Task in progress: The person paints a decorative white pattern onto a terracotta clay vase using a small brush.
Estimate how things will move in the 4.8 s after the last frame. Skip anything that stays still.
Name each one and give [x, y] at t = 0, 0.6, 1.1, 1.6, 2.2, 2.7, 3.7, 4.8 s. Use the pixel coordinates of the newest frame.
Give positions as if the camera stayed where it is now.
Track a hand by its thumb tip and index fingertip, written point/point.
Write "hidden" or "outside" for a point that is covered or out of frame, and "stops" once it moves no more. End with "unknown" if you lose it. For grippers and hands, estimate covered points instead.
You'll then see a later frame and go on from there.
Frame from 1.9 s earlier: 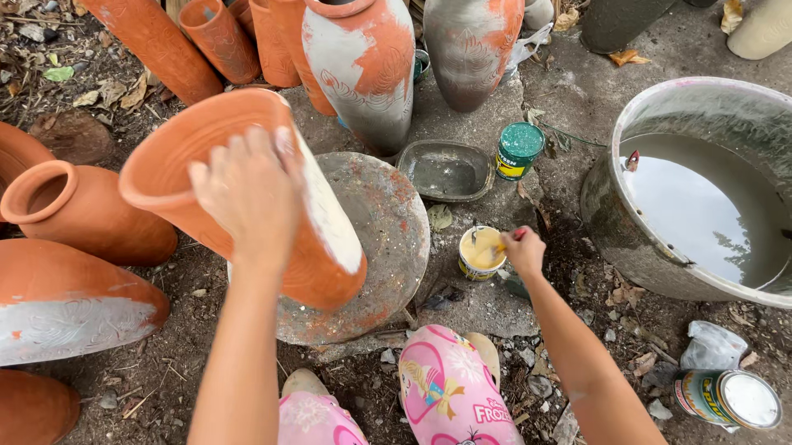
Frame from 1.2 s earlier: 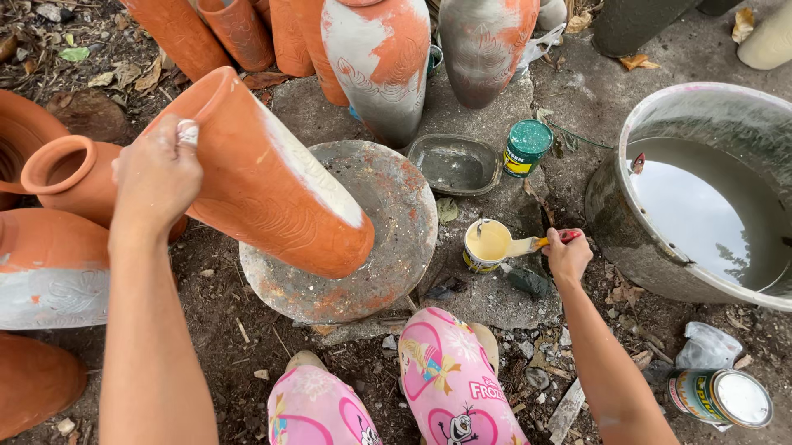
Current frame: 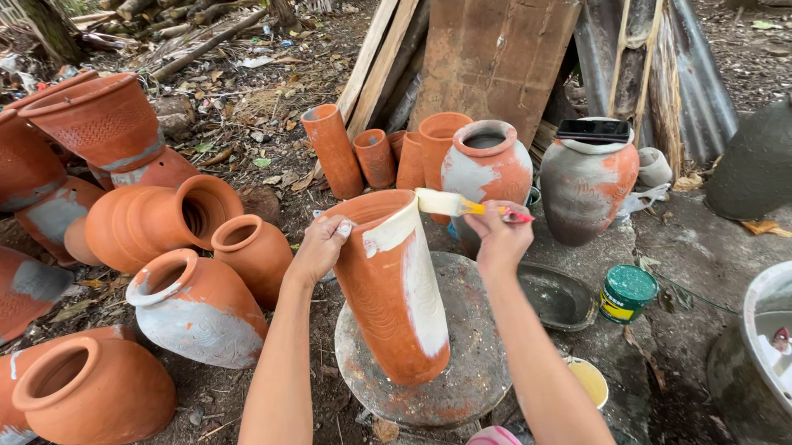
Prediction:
tall carved terracotta vase: [392, 290] [405, 277] [409, 278] [403, 278] [400, 282] [393, 283] [407, 274] [419, 273]
paintbrush with yellow and red handle: [471, 208] [445, 239] [458, 340] [472, 385] [464, 376] [452, 245] [464, 234] [460, 279]
left hand: [347, 225]/[353, 229] [376, 213]/[387, 208] [378, 215]/[386, 211] [365, 220]/[376, 210] [355, 228]/[363, 222] [341, 231]/[350, 225] [354, 224]/[366, 212] [383, 223]/[398, 209]
right hand: [489, 205]/[495, 205] [448, 253]/[453, 244] [470, 351]/[468, 347] [481, 393]/[475, 386] [468, 383]/[465, 368] [465, 255]/[471, 254] [468, 254]/[477, 247] [467, 305]/[469, 295]

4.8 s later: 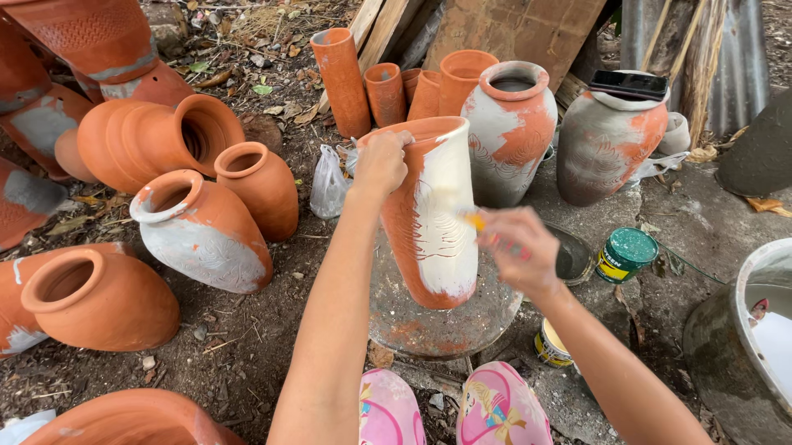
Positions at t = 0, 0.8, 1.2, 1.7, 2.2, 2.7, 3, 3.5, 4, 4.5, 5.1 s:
tall carved terracotta vase: [427, 213] [432, 215] [432, 213] [428, 211] [422, 215] [411, 217] [404, 215] [395, 214] [393, 217] [395, 211] [414, 206]
paintbrush with yellow and red handle: [475, 221] [476, 254] [481, 276] [487, 191] [489, 187] [485, 254] [483, 230] [477, 223] [490, 284] [485, 216] [406, 237]
left hand: [394, 156]/[411, 142] [401, 160]/[419, 146] [401, 159]/[419, 146] [389, 157]/[407, 143] [371, 164]/[392, 146] [356, 161]/[375, 147] [337, 162]/[356, 151] [319, 171]/[337, 154] [313, 177]/[339, 160] [318, 172]/[335, 148] [356, 166]/[374, 152]
right hand: [479, 248]/[483, 237] [482, 270]/[487, 258] [481, 289]/[481, 274] [488, 217]/[499, 206] [491, 213]/[500, 200] [492, 265]/[495, 254] [493, 241]/[499, 232] [494, 222]/[501, 214] [503, 275]/[507, 272] [507, 207]/[517, 216] [433, 249]/[432, 244]

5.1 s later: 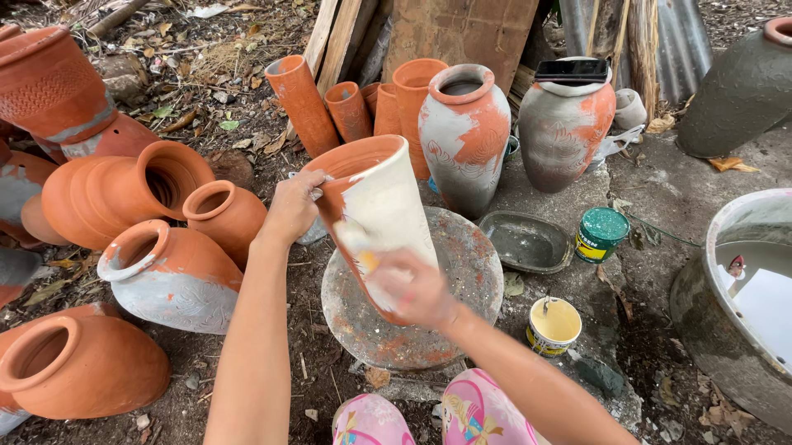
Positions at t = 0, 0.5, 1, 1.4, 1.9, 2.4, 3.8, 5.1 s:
tall carved terracotta vase: [377, 225] [375, 226] [367, 228] [360, 232] [359, 235] [401, 240] [364, 241] [361, 240]
paintbrush with yellow and red handle: [368, 260] [356, 247] [353, 264] [475, 291] [475, 275] [571, 315] [599, 346] [461, 260]
left hand: [313, 195]/[329, 179] [307, 196]/[325, 182] [286, 209]/[306, 194] [278, 211]/[297, 192] [302, 257]/[314, 242] [416, 291]/[417, 273] [338, 180]/[338, 179] [337, 184]/[345, 187]
right hand: [396, 267]/[393, 262] [379, 251]/[377, 246] [373, 269]/[375, 268] [485, 271]/[493, 270] [493, 260]/[502, 264] [569, 301]/[581, 306] [626, 336]/[601, 332] [463, 247]/[481, 246]

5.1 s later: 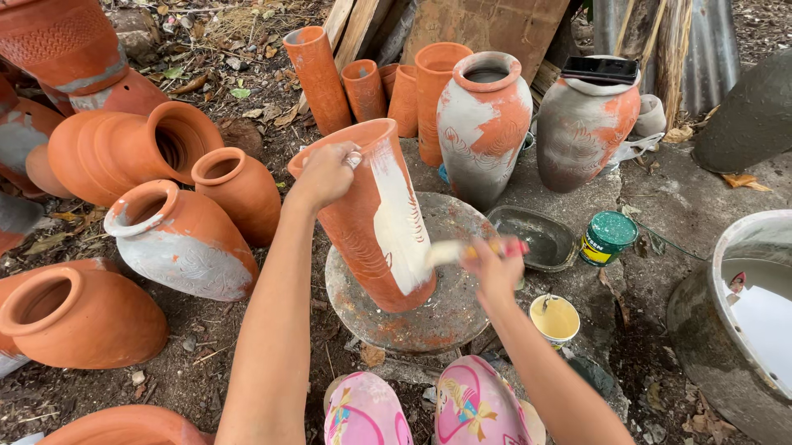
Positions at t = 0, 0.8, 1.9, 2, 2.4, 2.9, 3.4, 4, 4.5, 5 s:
tall carved terracotta vase: [372, 220] [362, 225] [371, 219] [367, 218] [360, 221] [363, 229] [360, 228] [355, 233] [371, 227] [376, 222]
paintbrush with yellow and red handle: [473, 251] [422, 165] [428, 242] [444, 254] [448, 247] [427, 183] [402, 205] [429, 167] [456, 170] [465, 155]
left hand: [353, 158]/[361, 163] [302, 174]/[314, 167] [334, 148]/[344, 145] [322, 149]/[332, 143] [300, 160]/[309, 151] [301, 175]/[315, 160] [301, 175]/[310, 168] [297, 173]/[307, 168] [304, 171]/[327, 155] [312, 167]/[332, 155]
right hand: [477, 237]/[496, 238] [432, 174]/[450, 176] [435, 245]/[446, 239] [445, 251]/[456, 243] [443, 253]/[453, 246] [426, 198]/[436, 187] [410, 211]/[413, 206] [437, 167]/[450, 162] [450, 175]/[465, 170] [457, 157]/[476, 151]

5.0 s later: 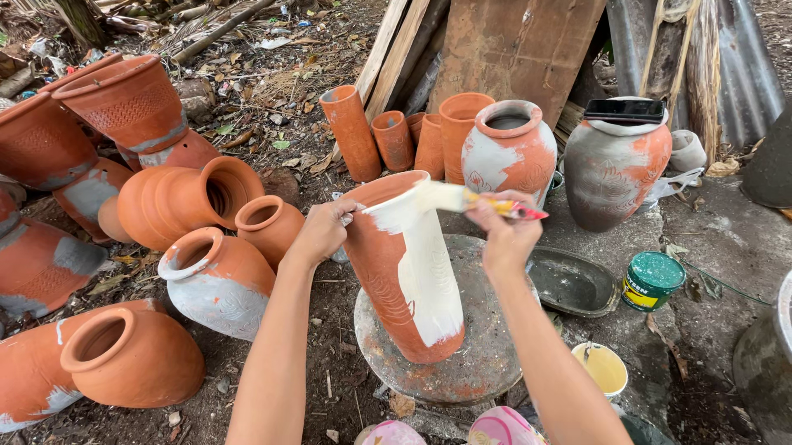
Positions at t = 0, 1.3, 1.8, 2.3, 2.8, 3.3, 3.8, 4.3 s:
tall carved terracotta vase: [403, 267] [415, 263] [416, 266] [406, 268] [395, 263] [380, 272] stops
paintbrush with yellow and red handle: [480, 203] [450, 236] [457, 228] [465, 299] [461, 333] [432, 311] [459, 228] [442, 236]
left hand: [346, 219]/[363, 208] [366, 213]/[382, 193] [365, 216]/[384, 196] [351, 214]/[363, 203] [338, 210]/[349, 199] [315, 224]/[325, 218] [305, 234]/[318, 231] [303, 235]/[316, 232]
right hand: [474, 205]/[490, 199] [461, 260]/[457, 253] [462, 254]/[460, 244] [477, 310]/[464, 303] [468, 343]/[468, 336] [442, 323]/[443, 318] [457, 234]/[464, 224] [449, 245]/[456, 234]

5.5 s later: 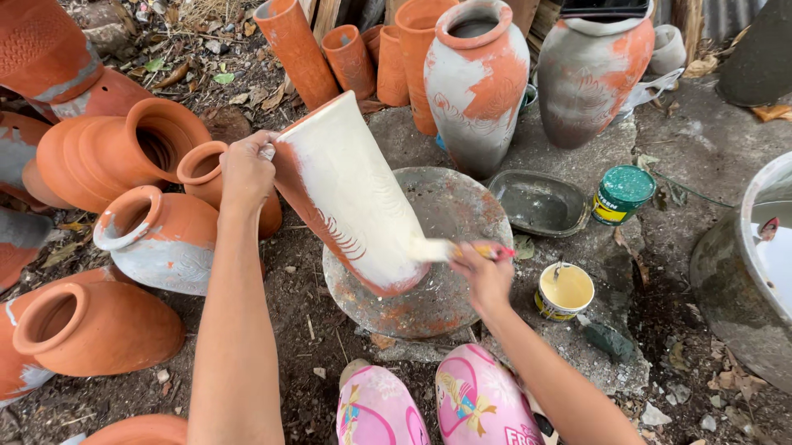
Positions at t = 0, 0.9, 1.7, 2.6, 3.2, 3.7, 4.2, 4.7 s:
tall carved terracotta vase: [348, 198] [367, 198] [345, 204] [369, 215] [427, 223] [396, 221] [389, 214] [386, 216]
paintbrush with yellow and red handle: [460, 251] [433, 154] [428, 175] [549, 247] [589, 300] [610, 293] [626, 294] [503, 191]
left hand: [269, 148]/[279, 136] [317, 155]/[327, 134] [256, 180]/[267, 164] [313, 259]/[338, 242] [428, 190]/[432, 181] [344, 169]/[349, 156] [339, 155]/[342, 148] [367, 153]/[371, 158]
right hand: [465, 241]/[473, 239] [428, 161]/[442, 158] [436, 170]/[449, 168] [551, 239]/[554, 241] [582, 297]/[583, 294] [619, 286]/[621, 291] [644, 284]/[644, 289] [535, 196]/[532, 201]

